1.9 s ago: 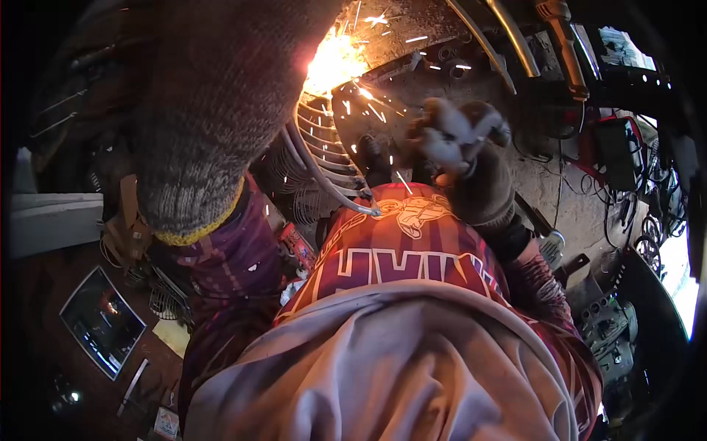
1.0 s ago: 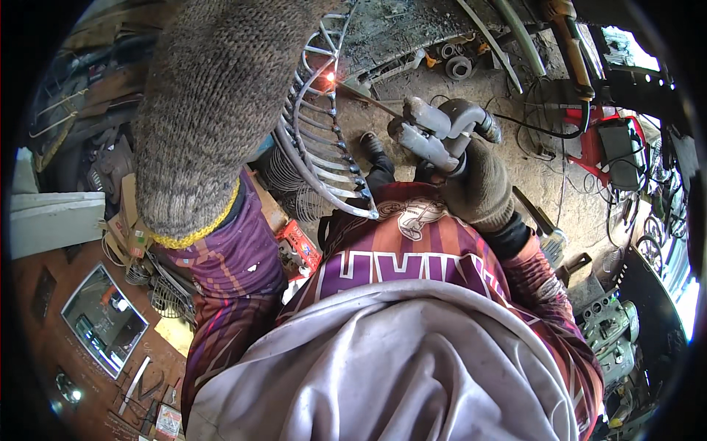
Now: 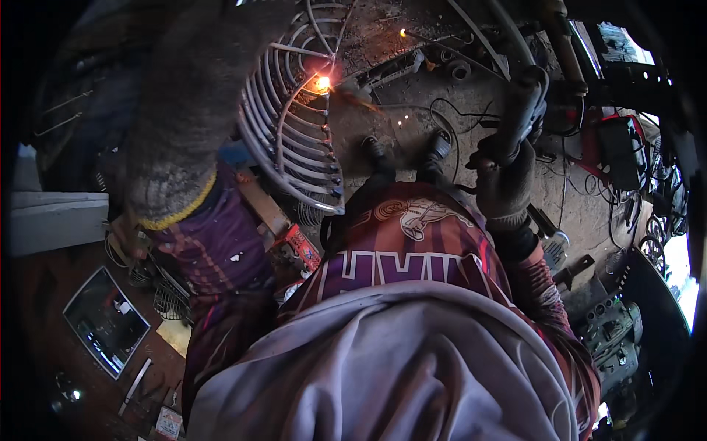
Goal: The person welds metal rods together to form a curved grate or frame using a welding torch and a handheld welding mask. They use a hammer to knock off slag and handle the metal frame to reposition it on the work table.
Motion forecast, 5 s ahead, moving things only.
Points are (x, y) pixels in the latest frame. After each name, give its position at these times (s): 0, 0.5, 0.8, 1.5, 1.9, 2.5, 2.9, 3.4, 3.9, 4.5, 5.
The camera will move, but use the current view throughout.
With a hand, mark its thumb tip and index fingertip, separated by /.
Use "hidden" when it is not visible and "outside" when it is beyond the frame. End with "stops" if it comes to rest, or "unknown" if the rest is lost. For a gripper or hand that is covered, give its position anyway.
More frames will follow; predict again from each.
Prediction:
curved metal rod grate: (293, 99) (276, 76) (270, 78) (280, 62) (263, 80) (273, 88) (260, 70) (218, 90) (233, 82) (247, 83) (259, 90)
welding electrode holder: (519, 116) (537, 124) (546, 123) (541, 120) (544, 120) (543, 112) (548, 120) (545, 113) (544, 113) stops
left hand: (229, 34)/(249, 16) (216, 63)/(226, 39) (206, 86)/(207, 47) (224, 23)/(234, 5) (197, 74)/(193, 49) (200, 91)/(195, 62) (197, 97)/(211, 83) (231, 106)/(264, 64) (266, 98)/(294, 61) (262, 108)/(309, 72) (249, 120)/(283, 87)
right hand: (477, 156)/(500, 135) (502, 162)/(514, 137) (515, 161)/(520, 138) (513, 156)/(518, 137) (515, 154)/(520, 135) (515, 152)/(519, 132) (520, 153)/(523, 134) (520, 147)/(522, 127) (517, 146)/(519, 126) (514, 148)/(518, 127) (514, 150)/(519, 128)

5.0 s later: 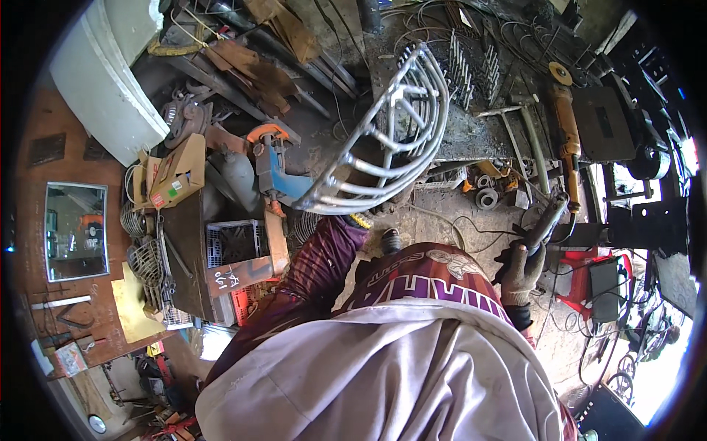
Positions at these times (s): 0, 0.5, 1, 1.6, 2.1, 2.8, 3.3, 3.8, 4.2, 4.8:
curved metal rod grate: (387, 135) (383, 137) (390, 123) (400, 115) (404, 116) (411, 124) (388, 132) (401, 124) (403, 120) (384, 123)
left hand: (367, 149)/(403, 142) (377, 151)/(407, 144) (375, 143)/(414, 135) (365, 140)/(393, 133) (362, 143)/(389, 135) (363, 145)/(388, 140) (345, 133)/(354, 132) (344, 97)/(350, 99) (351, 95)/(357, 95) (340, 118)/(348, 117)

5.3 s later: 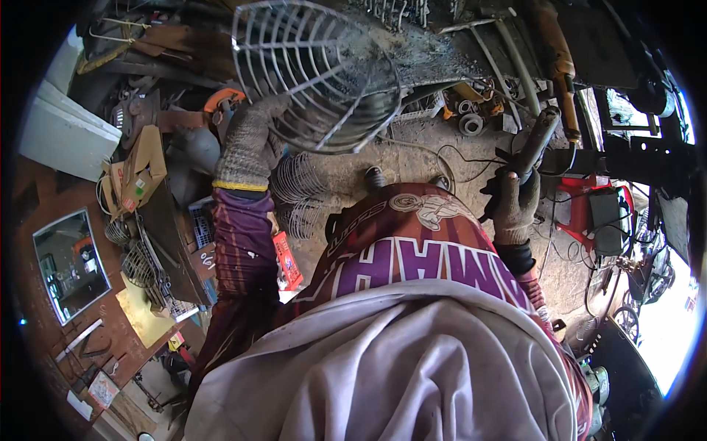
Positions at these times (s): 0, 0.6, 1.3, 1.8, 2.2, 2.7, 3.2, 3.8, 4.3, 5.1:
curved metal rod grate: (315, 75) (308, 60) (342, 52) outside (411, 22) (408, 35) outside outside outside outside
welding electrode holder: (534, 143) (539, 151) (536, 152) (539, 155) (545, 158) (544, 153) (544, 159) (550, 162) (551, 155) (554, 151)
left hand: (275, 97)/(278, 91) (261, 69)/(248, 46) (358, 11)/outside (431, 10)/outside (425, 5)/outside outside (464, 27)/(483, 7) outside outside outside
right hand: (512, 172)/(513, 161) (512, 179)/(516, 168) (513, 180)/(515, 171) (515, 180)/(516, 170) (520, 179)/(521, 171) (520, 176)/(519, 164) (520, 178)/(521, 171) (524, 178)/(525, 170) (528, 176)/(528, 164) (534, 179)/(533, 165)

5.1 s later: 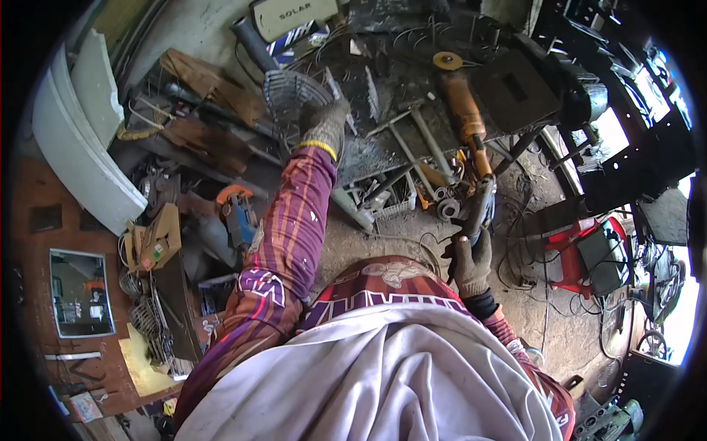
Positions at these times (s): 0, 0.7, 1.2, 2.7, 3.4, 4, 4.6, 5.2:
curved metal rod grate: (296, 101) (290, 107) (322, 107) (348, 95) (341, 98) (330, 95) (333, 119) (336, 119)
welding electrode holder: (479, 207) (495, 208) (560, 223) (619, 122) (600, 130) stops
metal chipping hammer: (405, 151) (405, 151) (405, 151) (405, 151) (405, 151) (405, 151) (410, 147) (423, 129)
left hand: (348, 109)/(319, 112) (341, 103)/(304, 100) (379, 84)/(333, 82) (381, 98)/(331, 79) (379, 102)/(338, 90) (379, 131)/(372, 116) (316, 143)/(315, 132) (322, 140)/(324, 140)
right hand: (461, 237)/(463, 226) (478, 238)/(479, 223) (536, 246)/(535, 230) (639, 135)/(620, 127) (601, 163)/(603, 163) (420, 155)/(429, 135) (417, 167)/(430, 160) (420, 154)/(430, 157)

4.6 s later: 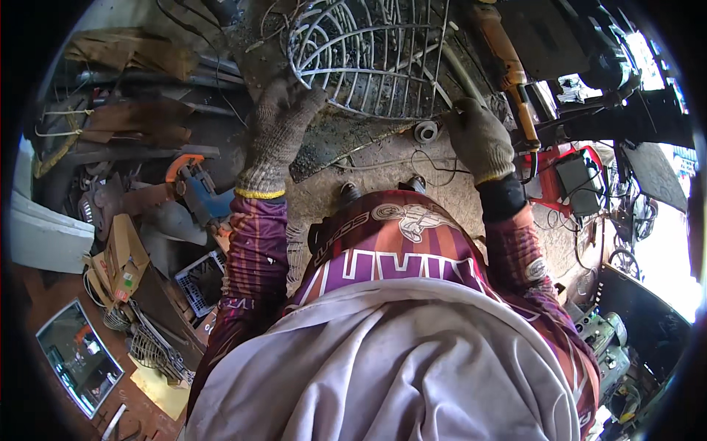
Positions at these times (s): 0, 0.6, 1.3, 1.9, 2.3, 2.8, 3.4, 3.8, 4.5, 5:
curved metal rod grate: (368, 61) (363, 59) (365, 58) (364, 61) (363, 61) (358, 64) (343, 78) (353, 86) stops
metal chipping hammer: (440, 90) (460, 71) (476, 14) (463, 17) (451, 17) (498, 36) (443, 144) (434, 148) (455, 166) (474, 161)
left hand: (319, 93)/(311, 76) (325, 87)/(322, 85) (322, 84)/(324, 84) (316, 94)/(321, 96) (316, 95)/(317, 101) (322, 100)/(314, 91) (325, 107)/(320, 102) (339, 118)/(331, 110) (341, 119)/(327, 103) (338, 116)/(326, 106)
right hand: (450, 115)/(461, 106) (459, 102)/(462, 103) (452, 19)/(440, 20) (438, 27)/(428, 31) (429, 26)/(421, 32) (464, 51)/(458, 58) (455, 181)/(455, 165) (445, 185)/(449, 164) (451, 194)/(456, 172) (462, 190)/(469, 171)

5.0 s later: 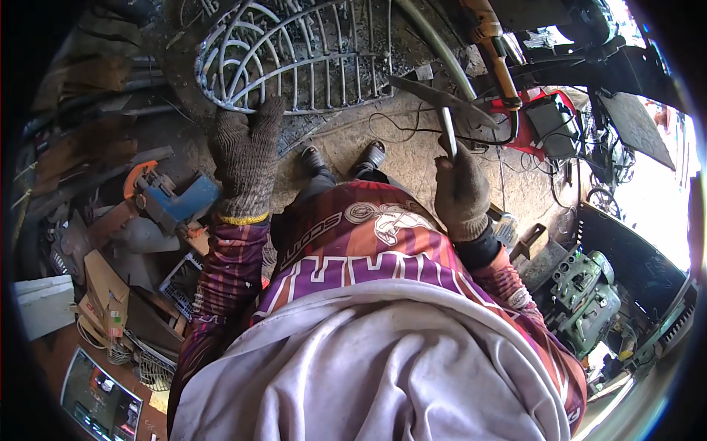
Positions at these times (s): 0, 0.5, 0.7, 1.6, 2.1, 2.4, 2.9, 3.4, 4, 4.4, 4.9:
curved metal rod grate: (293, 57) (293, 55) (294, 53) (295, 60) (299, 61) (293, 61) (304, 60) (304, 60) (312, 65) stops
metal chipping hammer: (447, 128) (448, 125) (429, 122) (418, 136) (423, 135) (404, 127) (385, 125) (368, 115) (359, 125) (368, 125) (366, 124)
left hand: (278, 100)/(264, 90) (281, 102)/(262, 89) (281, 99)/(263, 88) (281, 106)/(269, 98) (281, 107)/(273, 102) (274, 108)/(269, 108) (275, 106)/(266, 114) (273, 105)/(270, 107) (269, 107)/(262, 122) (270, 105)/(272, 108) (262, 104)/(266, 121)
right hand: (436, 160)/(442, 138) (438, 160)/(442, 141) (435, 162)/(437, 139) (419, 158)/(418, 134) (419, 154)/(422, 131) (412, 151)/(410, 124) (404, 149)/(398, 122) (392, 147)/(387, 119) stops

